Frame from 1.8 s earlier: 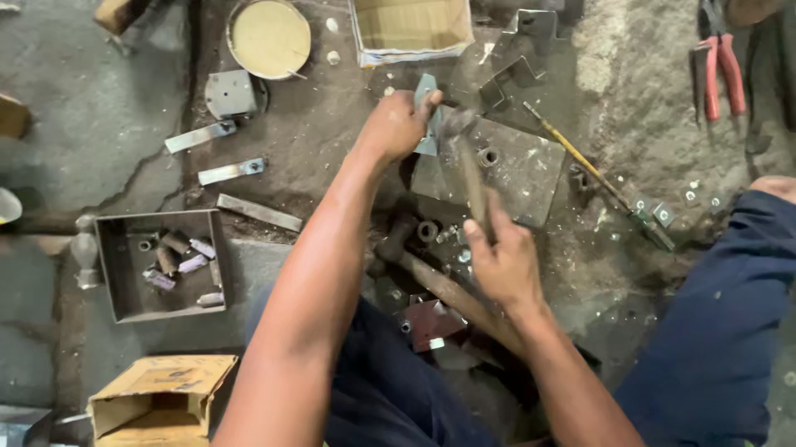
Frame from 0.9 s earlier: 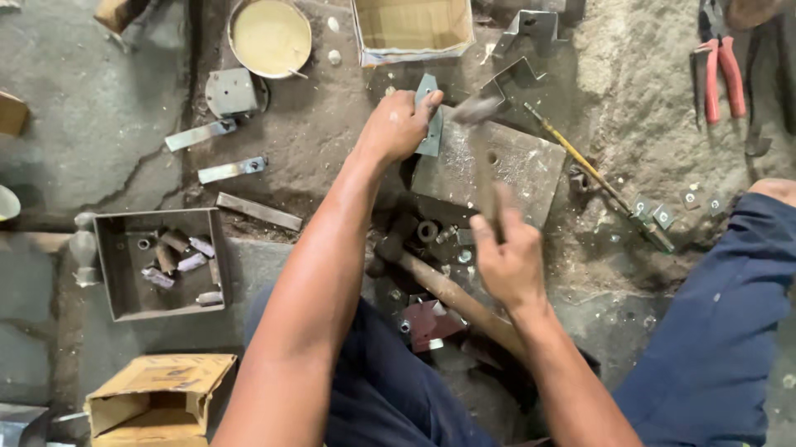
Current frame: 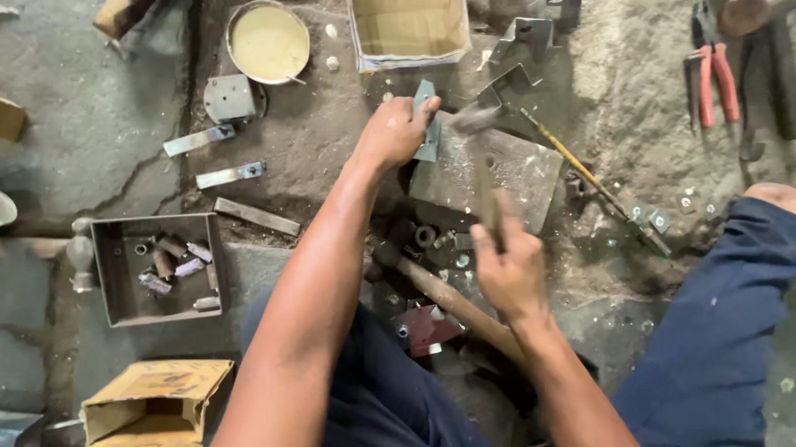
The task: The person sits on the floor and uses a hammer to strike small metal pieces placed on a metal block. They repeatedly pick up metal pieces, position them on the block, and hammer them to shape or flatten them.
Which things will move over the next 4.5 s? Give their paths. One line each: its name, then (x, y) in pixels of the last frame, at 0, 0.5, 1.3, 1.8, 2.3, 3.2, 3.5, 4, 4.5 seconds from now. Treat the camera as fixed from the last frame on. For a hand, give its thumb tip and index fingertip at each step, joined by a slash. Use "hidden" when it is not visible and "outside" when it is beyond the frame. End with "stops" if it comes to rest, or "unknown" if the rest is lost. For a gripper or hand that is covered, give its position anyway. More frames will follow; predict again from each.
small wooden-handled ball-peen hammer: (485, 192) (467, 196) (467, 225) (467, 223) (485, 204) (470, 182) (484, 205) (488, 234) (501, 225)
tapered metal latch plate: (427, 120) (428, 109) (420, 142) (419, 149) (416, 133) (415, 136) (415, 139) (424, 178) (412, 187)
left hand: (440, 93)/(420, 115) (438, 95)/(424, 109) (399, 190)/(439, 129) (414, 148)/(397, 134) (414, 131)/(399, 133) (412, 132)/(397, 132) (412, 128)/(400, 121) (409, 174)/(397, 167) (404, 173)/(394, 163)
right hand: (487, 224)/(509, 188) (473, 226)/(487, 199) (462, 261)/(481, 223) (461, 258)/(482, 221) (477, 243)/(503, 196) (463, 216)/(489, 165) (480, 239)/(502, 193) (483, 268)/(506, 222) (494, 269)/(519, 223)

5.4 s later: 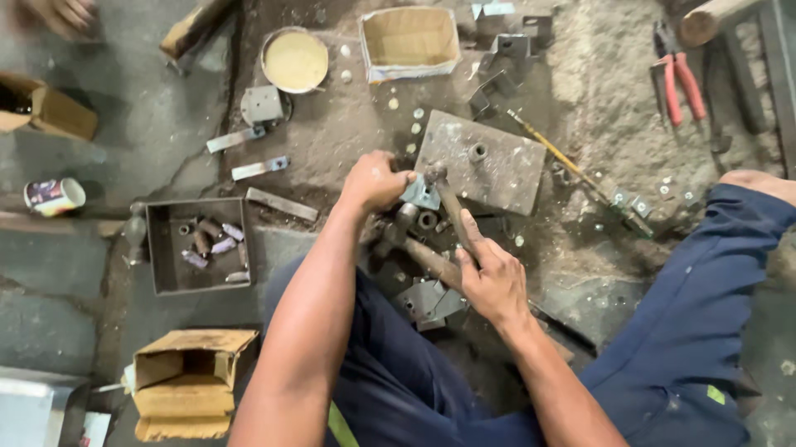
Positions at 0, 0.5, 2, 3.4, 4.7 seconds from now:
small wooden-handled ball-peen hammer: (456, 217) (460, 220) (625, 259) (594, 279) (594, 279)
tapered metal latch plate: (419, 191) (421, 190) (417, 200) (441, 206) (447, 328)
left hand: (414, 174)/(396, 169) (411, 177)/(392, 175) (412, 175)/(420, 175) (457, 196)/(436, 180) (294, 363)/(301, 343)
right hand: (462, 251)/(467, 208) (465, 252)/(474, 208) (593, 282)/(623, 254) (491, 354)/(495, 334) (458, 349)/(448, 335)

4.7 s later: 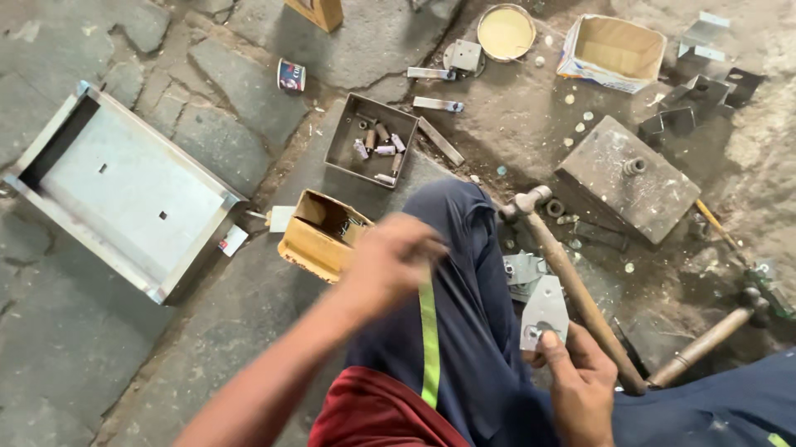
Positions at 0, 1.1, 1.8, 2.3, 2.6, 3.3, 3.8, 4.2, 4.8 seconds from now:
tapered metal latch plate: (544, 315) (552, 318) (552, 316) (553, 324) (555, 339) (567, 348) (548, 336) (569, 351) (569, 351)
left hand: (426, 257)/(439, 244) (313, 246)/(308, 241) (294, 224)/(303, 218) (559, 313)/(553, 315) (558, 322)/(558, 332) (578, 334)/(574, 338) (548, 319)/(553, 326) (577, 344)/(569, 343) (573, 345)/(570, 342)
right hand: (548, 336)/(541, 324) (554, 334)/(548, 320) (557, 331)/(544, 321) (550, 344)/(541, 332) (565, 349)/(570, 330) (560, 347)/(558, 332) (562, 343)/(562, 326) (597, 345)/(593, 334) (597, 343)/(589, 331)

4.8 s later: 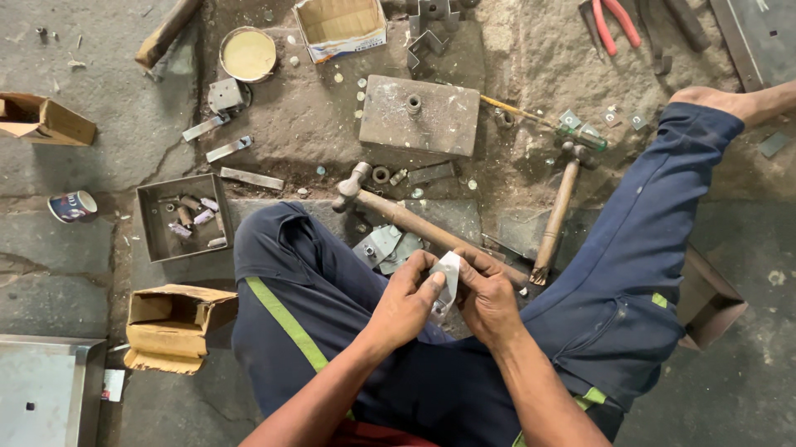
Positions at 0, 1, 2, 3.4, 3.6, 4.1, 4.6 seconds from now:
small wooden-handled ball-peen hammer: (558, 211) (558, 211) (558, 211) (563, 196) (579, 155) (509, 184) (520, 175)
tapered metal latch plate: (445, 282) (451, 264) (456, 249) (469, 125) (467, 123) (466, 123) (472, 116)
left hand: (442, 275)/(442, 274) (443, 254)/(441, 257) (447, 240)/(443, 243) (461, 101)/(458, 94) (458, 102)/(453, 96) (458, 101)/(457, 89) (469, 90)/(466, 77)
right hand: (462, 262)/(453, 255) (463, 262)/(453, 266) (464, 256)/(462, 243) (564, 178)/(548, 187) (568, 157)/(554, 166) (510, 171)/(496, 174) (529, 161)/(503, 170)

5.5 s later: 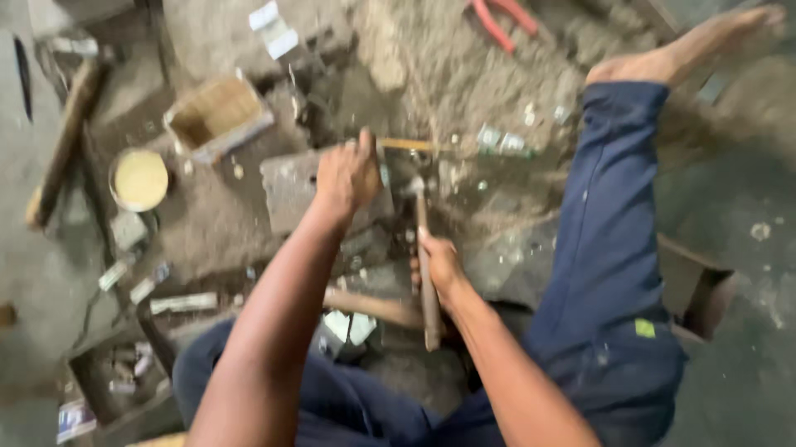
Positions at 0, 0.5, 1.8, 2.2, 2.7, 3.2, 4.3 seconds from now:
small wooden-handled ball-peen hammer: (425, 261) (423, 238) (449, 272) stops
tapered metal latch plate: (383, 176) (380, 174) (362, 259) (402, 302) (399, 294) (393, 294) (396, 287)
small metal pin: hidden hidden (458, 221) (407, 276) (403, 274) hidden hidden
left hand: (368, 151)/(365, 142) (365, 158)/(364, 147) (360, 257)/(377, 251) (405, 297)/(401, 260) (401, 291)/(398, 264) (393, 294)/(385, 265) (395, 297)/(396, 268)
right hand: (423, 231)/(413, 249) (427, 213)/(416, 231) (458, 214)/(456, 197) (417, 273)/(417, 263) (412, 276)/(413, 271) (397, 286)/(398, 280) (402, 276)/(408, 278)

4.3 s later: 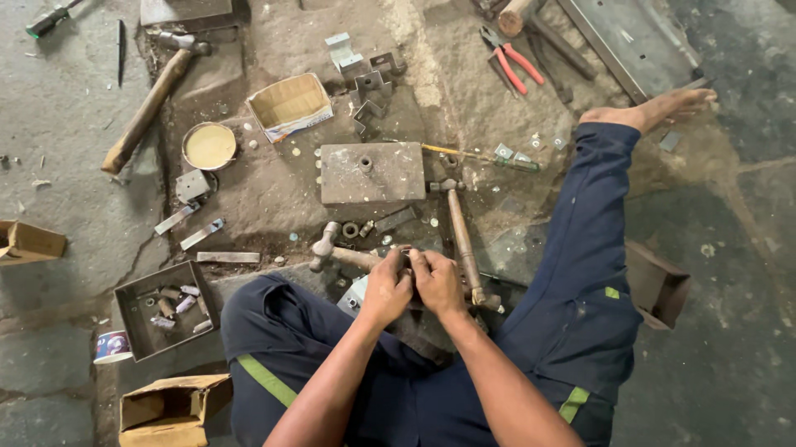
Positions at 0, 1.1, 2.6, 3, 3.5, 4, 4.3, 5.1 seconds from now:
left hand: (405, 270)/(408, 246) (406, 275)/(390, 230) (403, 274)/(380, 226) (404, 275)/(378, 226) (404, 277)/(376, 225) (404, 274)/(369, 223) (409, 289)/(369, 226) (389, 254)/(387, 246)
right hand: (413, 254)/(416, 260) (410, 254)/(416, 261) (411, 257)/(412, 260) (412, 259)/(415, 262) (412, 259)/(411, 262) (406, 265)/(409, 258) (405, 277)/(399, 253) (402, 283)/(410, 238)

